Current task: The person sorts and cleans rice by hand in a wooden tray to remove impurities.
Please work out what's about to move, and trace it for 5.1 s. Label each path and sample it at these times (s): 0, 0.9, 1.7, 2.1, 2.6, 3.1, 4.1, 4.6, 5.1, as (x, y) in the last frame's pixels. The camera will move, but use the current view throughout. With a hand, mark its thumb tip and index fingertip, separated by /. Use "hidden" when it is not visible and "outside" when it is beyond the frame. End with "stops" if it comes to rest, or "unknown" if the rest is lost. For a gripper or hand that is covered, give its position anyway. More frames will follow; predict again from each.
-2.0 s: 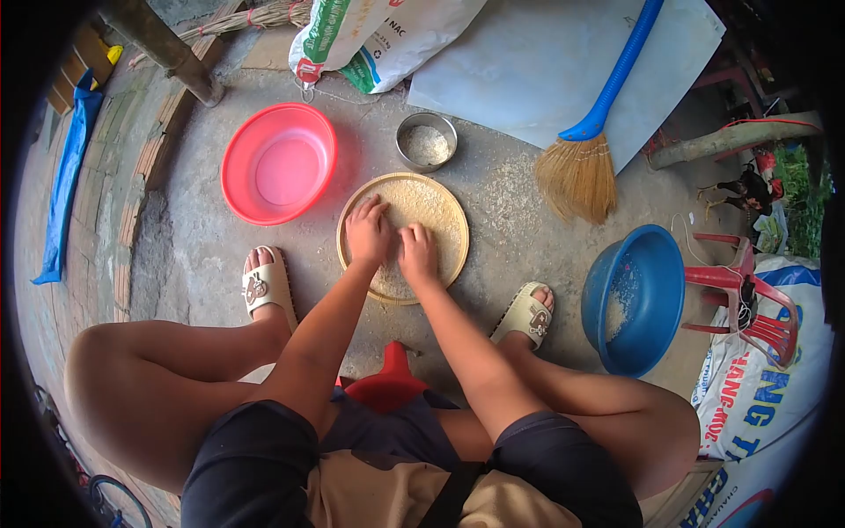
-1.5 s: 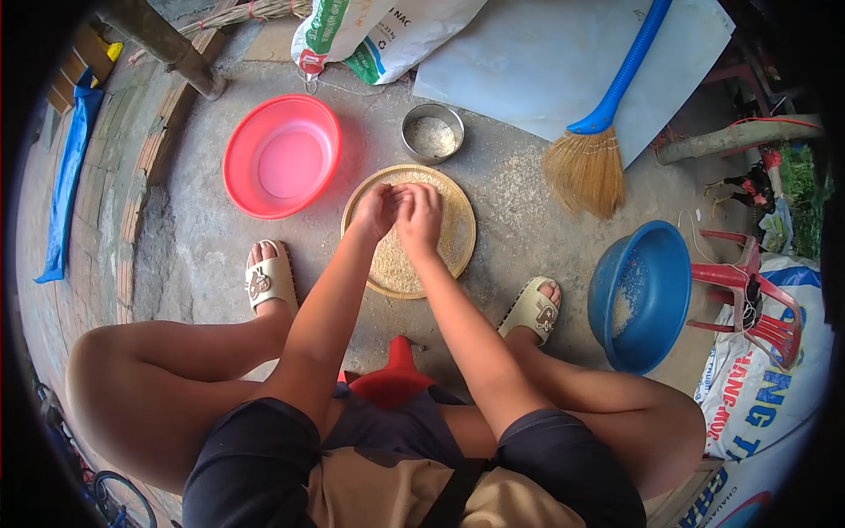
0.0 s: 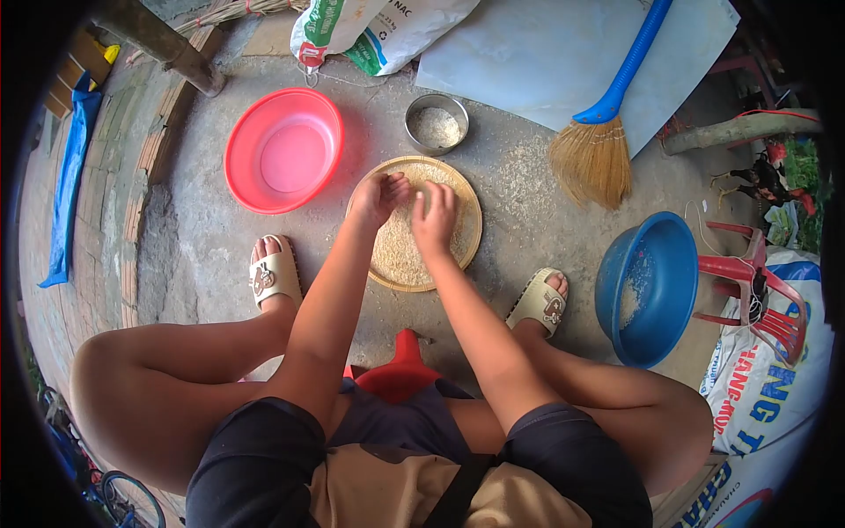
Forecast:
left hand: (383, 174)/(399, 176) (380, 177)/(395, 178) (397, 184)/(412, 186) (404, 188)/(418, 191) (385, 186)/(398, 187) (384, 174)/(399, 177) (385, 183)/(399, 186) (388, 184)/(400, 180) (392, 171)/(389, 167)
right hand: (420, 196)/(425, 187) (443, 207)/(446, 206) (475, 222)/(476, 211) (416, 200)/(412, 195) (409, 262)/(408, 257) (398, 256)/(397, 248) (422, 220)/(424, 216) (467, 235)/(472, 219) (467, 230)/(473, 216)

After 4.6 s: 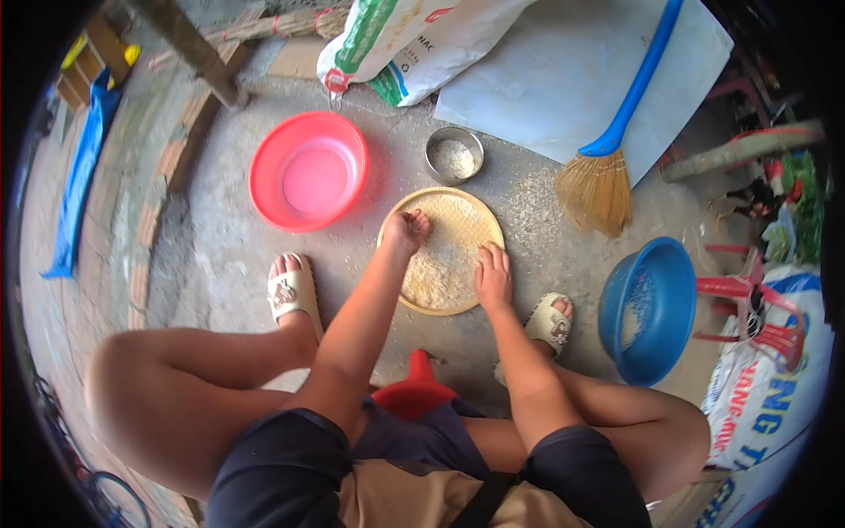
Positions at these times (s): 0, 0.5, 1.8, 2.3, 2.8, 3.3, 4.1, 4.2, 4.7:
left hand: (407, 210)/(418, 207) (412, 199)/(409, 195) (438, 245)/(438, 240) (454, 239)/(452, 220) (452, 230)/(453, 223) (452, 254)/(454, 238) (453, 225)/(457, 212) (434, 240)/(440, 228) (450, 248)/(448, 242)
right hand: (481, 260)/(485, 246) (480, 256)/(486, 243) (490, 227)/(472, 230) (489, 226)/(473, 228) (475, 216)/(459, 215) (502, 219)/(491, 213) (476, 208)/(463, 206) (478, 212)/(468, 208) (477, 219)/(464, 216)

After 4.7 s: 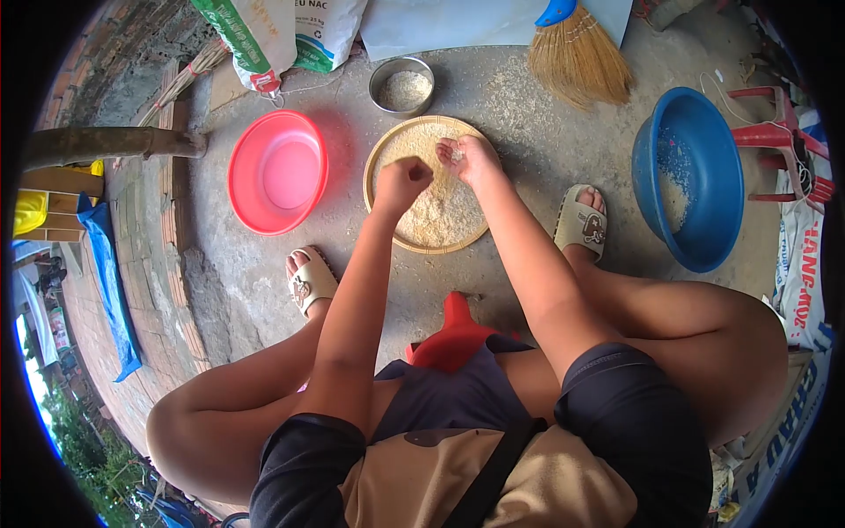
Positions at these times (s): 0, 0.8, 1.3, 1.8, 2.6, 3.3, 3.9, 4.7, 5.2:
left hand: (431, 181)/(427, 176) (466, 220)/(473, 214) (451, 158)/(450, 149) (477, 216)/(483, 199) (456, 160)/(451, 147) (453, 189)/(457, 184) (474, 198)/(478, 182) (449, 141)/(443, 129) (394, 156)/(412, 147)
right hand: (457, 138)/(442, 140) (462, 132)/(446, 137) (456, 139)/(440, 147) (479, 130)/(463, 135) (481, 135)/(460, 140) (482, 135)/(463, 140) (481, 135)/(460, 140) (477, 133)/(458, 138) (400, 159)/(395, 164)

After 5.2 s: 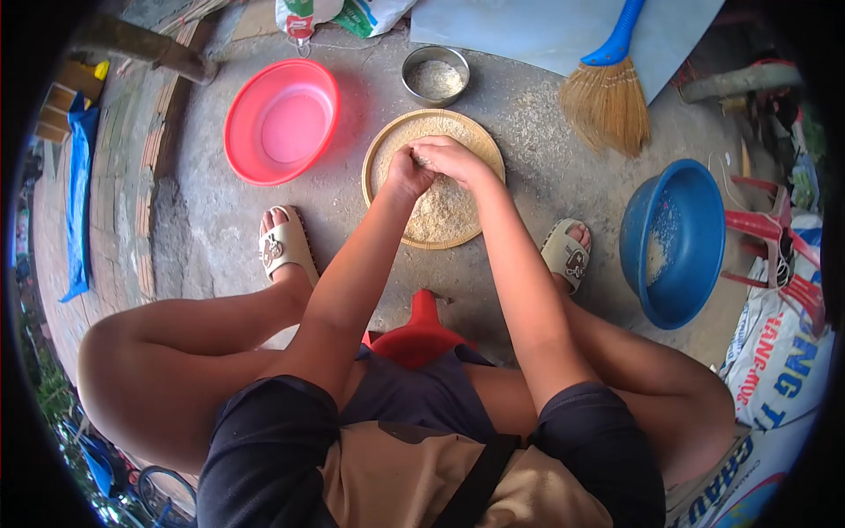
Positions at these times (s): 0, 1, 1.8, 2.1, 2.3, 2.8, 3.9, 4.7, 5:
left hand: (406, 139)/(428, 136) (400, 141)/(413, 141) (401, 83)/(418, 86) (395, 135)/(394, 133) (421, 151)/(419, 142) (473, 159)/(470, 133) (465, 141)/(467, 134) (490, 169)/(491, 158) (477, 188)/(481, 179)
right hand: (416, 145)/(408, 147) (433, 165)/(432, 160) (458, 175)/(459, 165) (471, 166)/(472, 157) (503, 168)/(507, 162) (506, 171)/(509, 169) (491, 131)/(473, 129) (515, 141)/(505, 148) (516, 142)/(504, 147)

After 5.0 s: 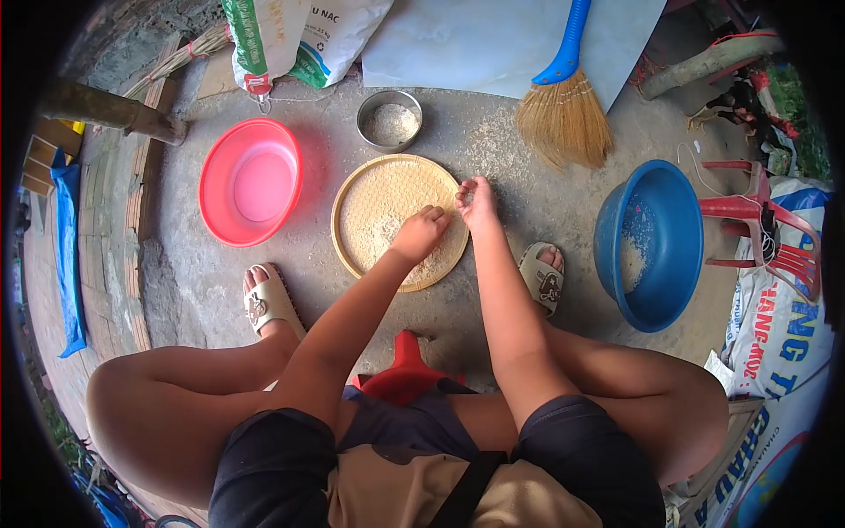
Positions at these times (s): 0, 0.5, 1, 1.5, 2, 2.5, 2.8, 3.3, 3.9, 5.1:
round woven bamboo tray: (400, 222) (400, 222) (400, 222) (400, 222) (400, 222) (369, 218) (300, 120) (350, 77) (376, 109) (375, 133)
left hand: (442, 228)/(445, 219) (441, 188)/(440, 178) (435, 232)/(440, 218) (406, 179)/(405, 170) (347, 221)/(328, 212) (294, 196)/(290, 197) (195, 98)/(200, 95) (196, 78)/(196, 72) (268, 63)/(276, 64) (260, 83)/(266, 74)
right hand: (476, 175)/(465, 182) (478, 176)/(455, 177) (476, 176)/(467, 184) (423, 161)/(404, 163) (442, 150)/(455, 149) (440, 196)/(446, 191) (392, 68)/(387, 77) outside/(428, 27) (483, 67)/(475, 83) (471, 86)/(467, 97)

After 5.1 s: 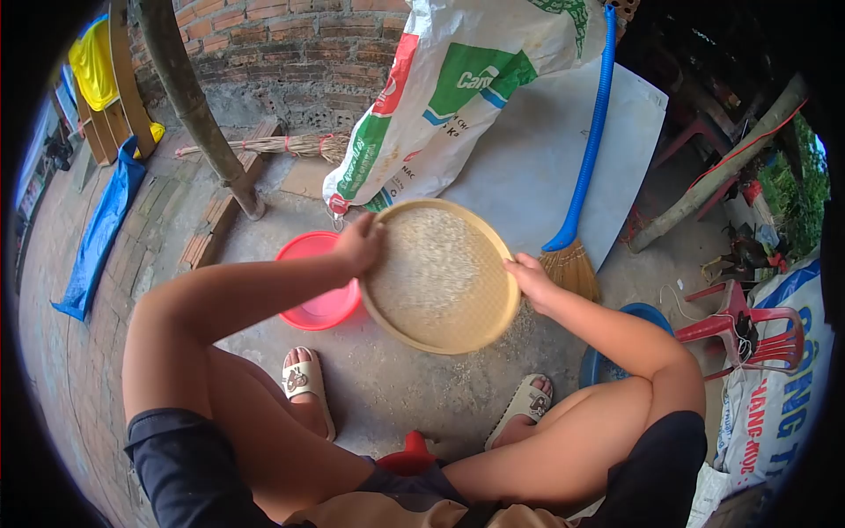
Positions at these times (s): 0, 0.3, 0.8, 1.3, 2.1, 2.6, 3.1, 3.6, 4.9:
round woven bamboo tray: (437, 276) (405, 262) (429, 272) (452, 255) (534, 245) (435, 278) (396, 290) (404, 290) (358, 226)
left hand: (379, 221)/(378, 213) (360, 209)/(361, 204) (382, 211)/(377, 202) (455, 255)/(461, 243) (447, 229)/(457, 200) (404, 199)/(402, 212) (366, 215)/(367, 224) (366, 220)/(369, 221) (294, 202)/(291, 207)
right hand: (502, 256)/(498, 263) (482, 245)/(473, 252) (501, 243)/(489, 252) (520, 239)/(511, 247) (584, 247)/(579, 253) (506, 241)/(497, 252) (471, 253)/(465, 259) (478, 245)/(472, 251) (481, 198)/(482, 192)

